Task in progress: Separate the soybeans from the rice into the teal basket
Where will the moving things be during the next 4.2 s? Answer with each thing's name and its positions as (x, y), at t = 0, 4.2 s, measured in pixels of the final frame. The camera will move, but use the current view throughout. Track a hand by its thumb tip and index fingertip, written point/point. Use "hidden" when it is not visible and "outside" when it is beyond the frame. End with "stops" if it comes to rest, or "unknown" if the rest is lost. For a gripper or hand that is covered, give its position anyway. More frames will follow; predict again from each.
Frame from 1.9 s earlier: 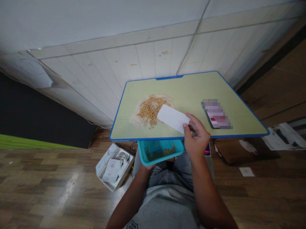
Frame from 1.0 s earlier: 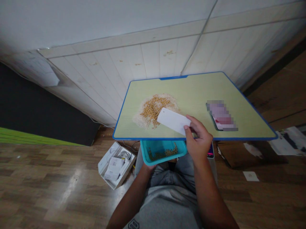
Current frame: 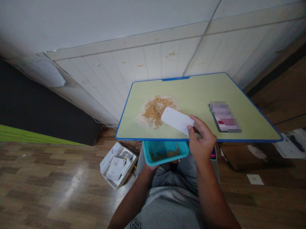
white plastic card: (178, 121) (138, 125)
right hand: (189, 126)/(189, 117) (151, 123)/(140, 120)

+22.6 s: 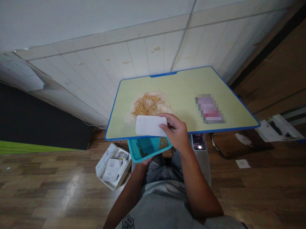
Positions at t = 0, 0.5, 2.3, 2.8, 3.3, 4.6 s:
white plastic card: (152, 126) (153, 120) (161, 113) (159, 115) (158, 118) (159, 116)
right hand: (160, 125)/(158, 116) (164, 122)/(157, 119) (171, 122)/(163, 113) (171, 124)/(162, 114) (170, 125)/(162, 116) (171, 123)/(163, 114)

